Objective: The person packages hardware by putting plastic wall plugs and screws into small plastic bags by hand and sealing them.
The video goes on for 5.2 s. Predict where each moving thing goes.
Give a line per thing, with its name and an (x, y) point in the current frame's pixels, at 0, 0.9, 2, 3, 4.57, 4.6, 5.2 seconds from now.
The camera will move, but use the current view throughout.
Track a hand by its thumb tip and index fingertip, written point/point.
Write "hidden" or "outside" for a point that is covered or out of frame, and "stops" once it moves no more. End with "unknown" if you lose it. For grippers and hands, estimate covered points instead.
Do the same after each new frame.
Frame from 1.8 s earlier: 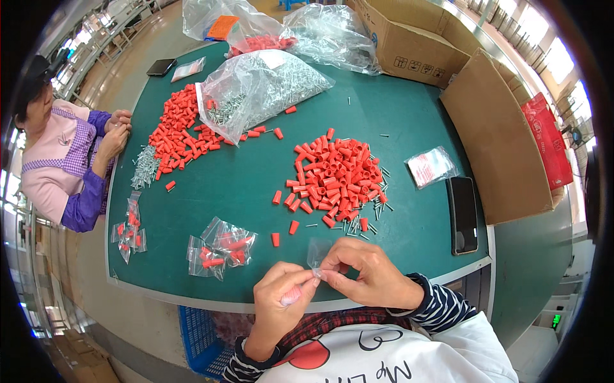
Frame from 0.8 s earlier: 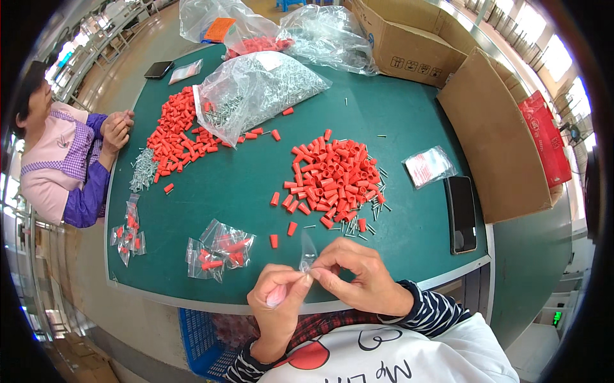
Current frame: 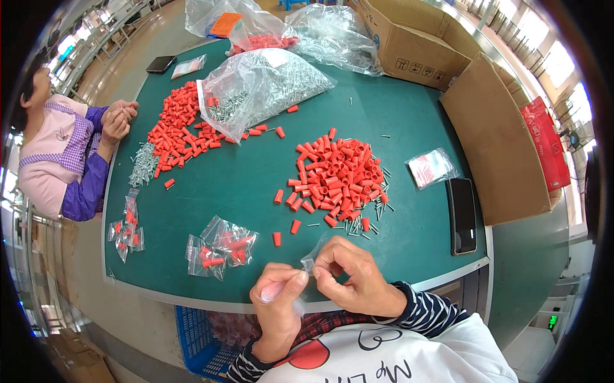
small clear zip bag: (312, 259) (312, 265) (328, 284) (322, 267) (322, 288) (322, 288) (313, 268)
bunch of empty zip bags: (272, 292) (283, 298) (300, 294) (299, 276) (298, 295) (298, 295) (293, 279)
red plastic wall plug: (277, 238) (277, 238) (277, 238) (277, 238) (279, 241) (278, 243) (301, 235)
left hand: (305, 278)/(298, 279) (306, 280)/(301, 282) (340, 304)/(330, 275) (331, 279)/(318, 254) (336, 302)/(320, 274) (336, 302)/(320, 275) (330, 282)/(309, 256)
right hand: (317, 274)/(322, 270) (330, 288)/(319, 274) (359, 290)/(345, 281) (358, 235)/(360, 226) (296, 240)/(288, 232) (295, 244)/(287, 237) (315, 241)/(303, 232)

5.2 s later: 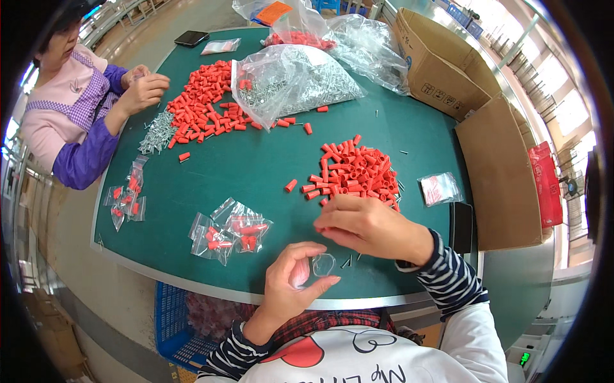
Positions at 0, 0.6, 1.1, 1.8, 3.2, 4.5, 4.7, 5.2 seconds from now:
small clear zip bag: (323, 264) (318, 264) (323, 257) (328, 256) (238, 261) stops
bunch of empty zip bags: (299, 274) (295, 272) (291, 268) (290, 276) (312, 282) (287, 280) (290, 281) (300, 283)
red plastic wall plug: (319, 230) (317, 266) hidden hidden hidden hidden hidden hidden
left hand: (334, 281)/(319, 253) (333, 281)/(316, 250) (327, 269)/(318, 244) (321, 261)/(316, 257) (293, 261)/(315, 240) (323, 268)/(312, 266) (325, 269)/(312, 267) (326, 269)/(323, 263)
right hand: (330, 238)/(321, 227) (351, 262)/(330, 241) (334, 271)/(330, 257) (342, 255)/(342, 255) (311, 272)/(317, 263) (335, 262)/(336, 248) (342, 260)/(346, 248) (341, 267)/(342, 260)

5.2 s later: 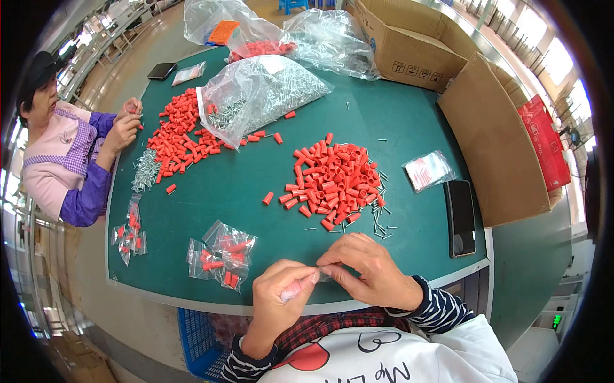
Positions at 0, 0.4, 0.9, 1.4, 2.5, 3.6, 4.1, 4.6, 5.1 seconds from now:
small clear zip bag: (322, 274) (310, 258) (303, 259) (311, 258) (331, 282) (327, 276) (329, 271) (329, 269) (324, 266)
bunch of empty zip bags: (291, 291) (284, 287) (283, 289) (292, 292) (309, 302) (304, 287) (308, 284) (310, 283) (306, 280)
red plastic wall plug: (363, 237) (363, 237) (363, 237) (363, 237) (363, 237) (363, 237) (363, 237) (346, 239) (329, 241)
few small silver screws: hidden hidden hidden hidden hidden (381, 230) (376, 224) (327, 271) (325, 269)
left hand: (314, 275)/(310, 269) (313, 274)/(312, 269) (313, 274)/(310, 270) (314, 279)/(308, 279) (334, 297)/(330, 264) (333, 289)/(327, 261) (336, 286)/(326, 255) (340, 282)/(327, 254) (333, 279)/(321, 252)
right hand: (326, 271)/(326, 265) (323, 282)/(320, 262) (324, 282)/(316, 267) (331, 265)/(332, 260) (351, 303)/(330, 287) (387, 232)/(389, 225) (384, 229)/(387, 224) (337, 278)/(335, 268) (332, 233)/(326, 222)

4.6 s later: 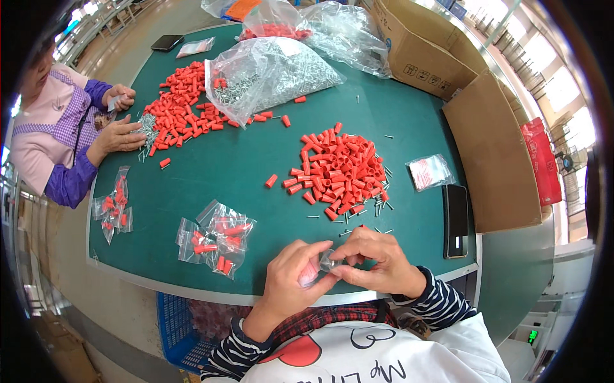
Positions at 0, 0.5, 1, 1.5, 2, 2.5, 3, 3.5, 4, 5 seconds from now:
small clear zip bag: (329, 260) (324, 257) (321, 256) (318, 254) (325, 254) (318, 251) (317, 264) (318, 266) (319, 263) (273, 268)
bunch of empty zip bags: (308, 274) (304, 271) (299, 269) (298, 268) (301, 267) (298, 266) (288, 278) (275, 286) (282, 289) (239, 297)
red plastic wall plug: (348, 231) (331, 232) (312, 232) (288, 233) stops
pair of red wall plugs: hidden hidden hidden hidden (329, 255) (315, 252) (315, 264) hidden hidden (274, 271)
few small silver screws: (329, 262) (324, 260) (321, 258) (318, 256) hidden hidden hidden hidden hidden hidden
left hand: (338, 275)/(329, 245) (331, 271)/(322, 242) (329, 269)/(319, 240) (327, 268)/(317, 240) (330, 267)/(318, 239) (327, 265)/(314, 237) (331, 278)/(307, 262) (311, 272)/(303, 269) (315, 270)/(305, 266) (260, 268)/(253, 265)
right hand: (339, 270)/(337, 259) (332, 224)/(327, 211) (342, 231)/(335, 222) (345, 240)/(343, 230) (341, 265)/(328, 253) (341, 262)/(336, 250) (331, 269)/(324, 256) (326, 269)/(326, 260) (330, 263)/(333, 258) (315, 270)/(311, 262)

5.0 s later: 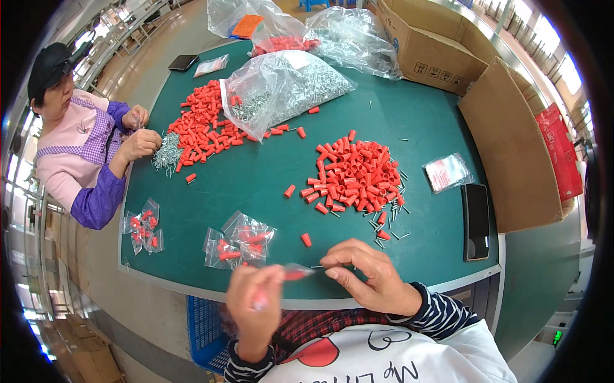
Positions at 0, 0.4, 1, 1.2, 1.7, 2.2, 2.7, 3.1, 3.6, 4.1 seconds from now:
small clear zip bag: (293, 273) (275, 251) stops
small clear zip bag: hidden hidden (309, 283) (322, 272) (333, 278) (328, 279) (327, 274) (331, 276) (330, 268) (332, 268)
bunch of empty zip bags: (259, 299) (287, 297) (302, 287) (291, 288) (291, 288) (284, 294) (289, 296) (302, 293) (286, 293) (287, 288)
pair of red wall plugs: (294, 275) hidden hidden hidden (275, 259) stops
left hand: (279, 272)/(273, 270) (245, 279)/(269, 262) (270, 270)/(295, 260) (264, 259)/(281, 247) (326, 278)/(326, 266) (324, 280)/(313, 275) (333, 286)/(315, 284) (331, 285)/(329, 278) (324, 283)/(313, 284) (317, 277)/(315, 271)
right hand: (330, 275)/(326, 266) (310, 288)/(311, 279) (317, 278)/(321, 276) (329, 268)/(327, 270) (337, 276)/(335, 275) (340, 272)/(340, 262) (335, 286)/(331, 275) (337, 279)/(336, 273) (330, 280)/(338, 273) (343, 278)/(347, 270)

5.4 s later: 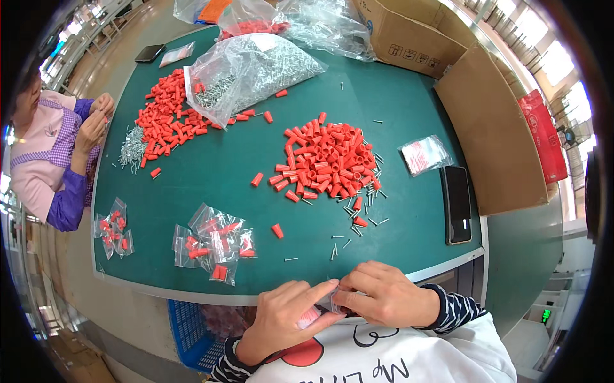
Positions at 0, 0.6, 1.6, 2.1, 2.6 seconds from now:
small clear zip bag: (332, 299) (323, 295) (304, 285) (309, 275) (314, 267)
bunch of empty zip bags: (308, 318) (303, 308) (282, 294) (288, 289) (294, 283)
few small silver screws: (336, 250) (336, 250) (331, 251) (331, 253) (315, 265)
left hand: (338, 315)/(333, 280) (333, 305)/(325, 284) (316, 297)/(305, 270) (319, 286)/(304, 259) (324, 280)/(310, 253)
right hand: (349, 312)/(339, 301) (352, 304)/(338, 295) (336, 261)/(343, 252) (335, 259)/(335, 253) (325, 273)/(320, 261)

